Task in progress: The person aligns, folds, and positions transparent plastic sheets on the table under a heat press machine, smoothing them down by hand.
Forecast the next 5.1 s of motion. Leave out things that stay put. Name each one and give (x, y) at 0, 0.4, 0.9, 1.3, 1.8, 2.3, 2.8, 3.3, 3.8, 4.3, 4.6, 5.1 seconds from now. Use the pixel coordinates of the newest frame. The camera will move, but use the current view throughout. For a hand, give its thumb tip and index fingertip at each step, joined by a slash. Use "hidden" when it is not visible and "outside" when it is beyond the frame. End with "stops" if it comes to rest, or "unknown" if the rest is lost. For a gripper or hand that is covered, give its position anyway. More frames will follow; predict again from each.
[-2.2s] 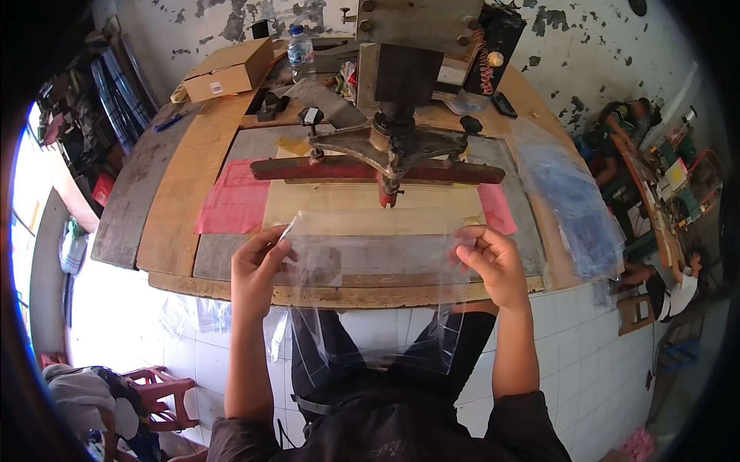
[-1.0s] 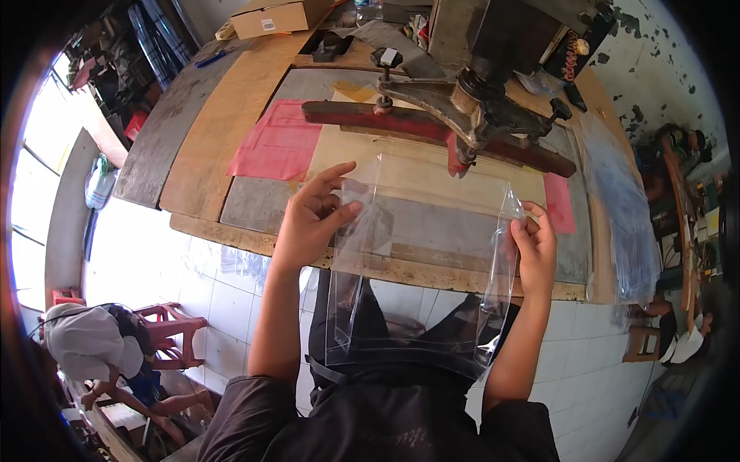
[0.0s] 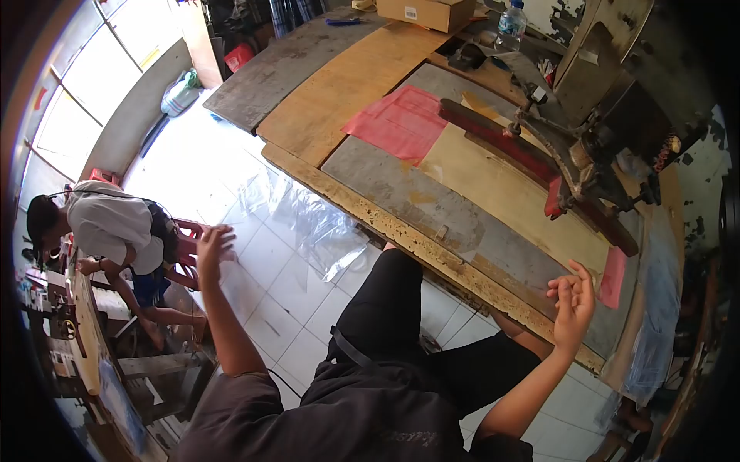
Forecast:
clear plastic bag: (240, 263) (288, 221) (311, 220) (311, 220) (311, 220) (311, 220) hidden hidden hidden hidden hidden hidden
left hand: (216, 227)/(222, 226) (281, 203)/(277, 197) (378, 240)/(374, 233) (430, 266)/(432, 245) (429, 262)/(433, 245) (423, 264)/(423, 247) (431, 327)/(440, 310) (457, 448)/(502, 445) (425, 448)/outside (499, 400)/outside (565, 375)/outside (539, 341)/(555, 300)

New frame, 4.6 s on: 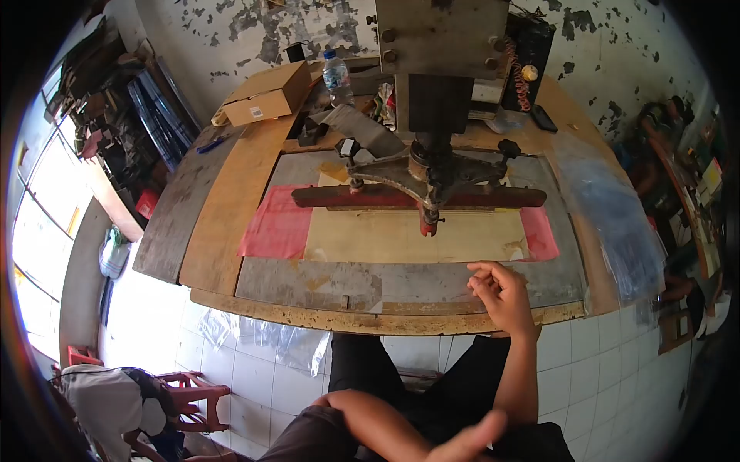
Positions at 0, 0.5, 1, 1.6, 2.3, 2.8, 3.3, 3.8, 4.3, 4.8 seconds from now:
left hand: (391, 404)/outside (450, 353)/(445, 312) (421, 307)/(426, 282) (417, 315)/(424, 300) (418, 317)/(422, 304) (421, 315)/(417, 305) stops
right hand: (473, 281)/(471, 268) (470, 284)/(468, 270) (453, 306)/(452, 289) (440, 329)/(437, 306) (439, 330)/(434, 308) (441, 328)/(432, 305) (443, 326)/(435, 302) stops

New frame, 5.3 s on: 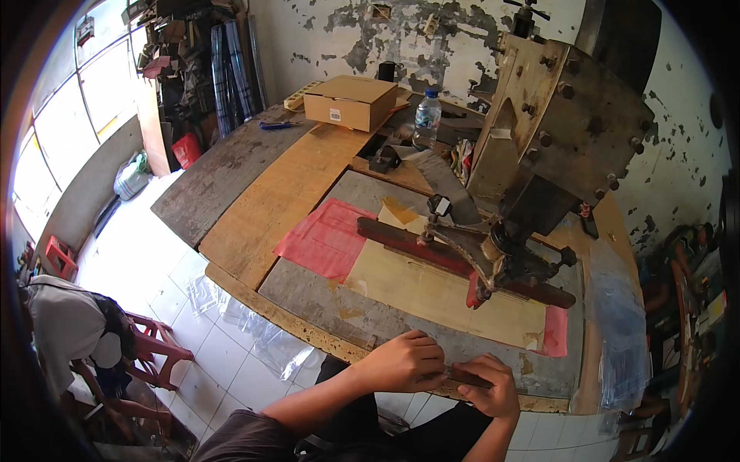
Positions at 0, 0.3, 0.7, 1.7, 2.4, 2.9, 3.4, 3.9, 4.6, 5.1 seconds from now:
right hand: (457, 389)/(458, 367) (457, 389)/(459, 367) (457, 389)/(458, 367) (457, 389)/(459, 368) (457, 389)/(459, 369) (457, 389)/(458, 369) (457, 390)/(458, 370) (455, 391)/(457, 373) (614, 354)/(637, 347) (616, 359)/(624, 356)

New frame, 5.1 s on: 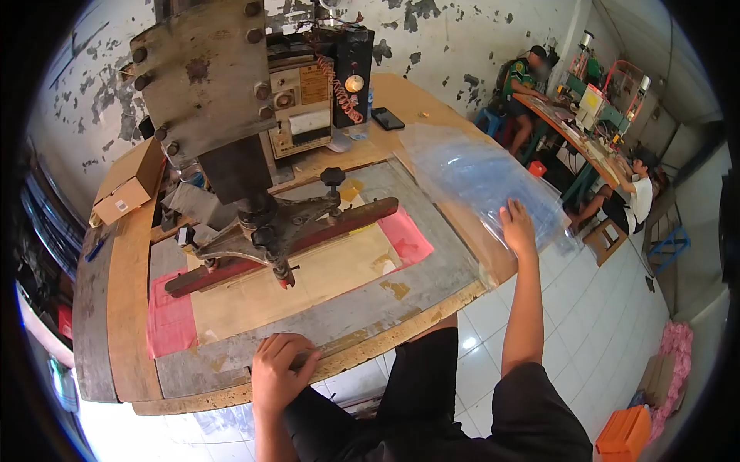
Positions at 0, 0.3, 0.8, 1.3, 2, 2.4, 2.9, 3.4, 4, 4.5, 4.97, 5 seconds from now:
clear plastic sheet: (499, 194) (500, 193) (535, 170) (452, 287) (409, 375) (361, 421) (333, 376) (322, 358) (323, 356) (328, 356) stops
left hand: (316, 355)/(308, 350) (315, 355)/(307, 350) (314, 356)/(305, 350) (314, 356)/(307, 351) (382, 407)/(382, 379) (303, 439)/(296, 425) (266, 374)/(253, 375) (251, 351)/(249, 349) (250, 351)/(250, 351) (247, 352)/(248, 350) (256, 361)/(251, 359) (257, 363)/(252, 360)
right hand: (501, 209)/(510, 200) (508, 204)/(510, 199) (551, 178)/(557, 160) (423, 305)/(427, 276) (385, 424)/(383, 394) (416, 424)/(397, 416) (375, 335)/(391, 320) (357, 320)/(387, 307) stops

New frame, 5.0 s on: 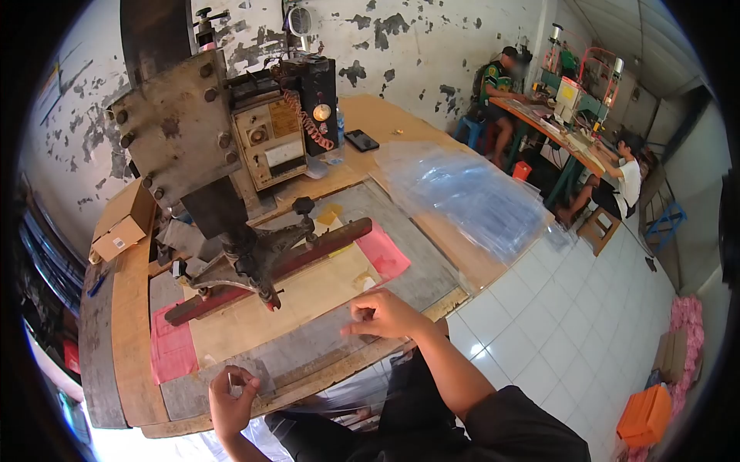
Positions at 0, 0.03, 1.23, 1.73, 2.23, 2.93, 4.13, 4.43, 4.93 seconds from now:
clear plastic sheet: (318, 372) (318, 374) (330, 390) (320, 389) (309, 392) (309, 392) (301, 389) (302, 374) (293, 345)
left hand: (251, 379)/(246, 378) (252, 380)/(247, 379) (265, 426)/(287, 402) (235, 394)/(262, 392) (217, 394)/(236, 395) (216, 394)/(235, 395) (227, 416)/(223, 412) (219, 377)/(220, 378) (219, 339)/(210, 324)
right hand: (342, 333)/(370, 320) (344, 333)/(371, 320) (402, 320)/(406, 315) (405, 337)/(400, 320) (397, 346)/(385, 328) (390, 342)/(374, 324) (377, 336)/(377, 330) (359, 304)/(359, 296) (339, 279)/(338, 272)

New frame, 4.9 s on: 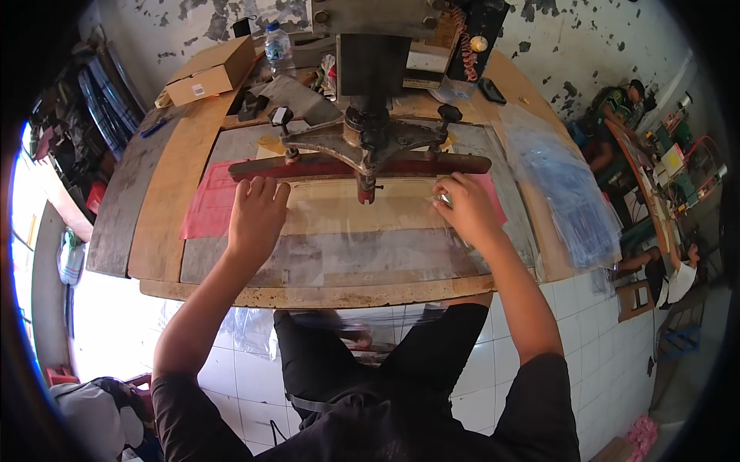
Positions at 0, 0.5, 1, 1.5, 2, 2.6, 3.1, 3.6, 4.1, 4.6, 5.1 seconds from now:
clear plastic sheet: (361, 248) (367, 245) (369, 243) (369, 238) (370, 236) (357, 241) (355, 240) (355, 241) (357, 239) (361, 239) (358, 254)
left hand: (282, 212)/(280, 193) (286, 235)/(301, 214) (293, 237)/(299, 207) (292, 226)/(298, 199) (289, 224)/(294, 199) (292, 225)/(293, 199) (291, 227)/(293, 198) (290, 225)/(293, 197) (291, 224)/(293, 198) (287, 227)/(290, 203) (223, 272)/(226, 259)
right hand: (438, 204)/(440, 196) (454, 214)/(443, 203) (438, 219)/(439, 199) (436, 213)/(438, 191) (435, 213)/(437, 191) (435, 213)/(435, 189) (435, 214)/(434, 189) (435, 213)/(434, 188) (436, 213)/(436, 189) (443, 215)/(443, 198) (497, 235)/(498, 222)

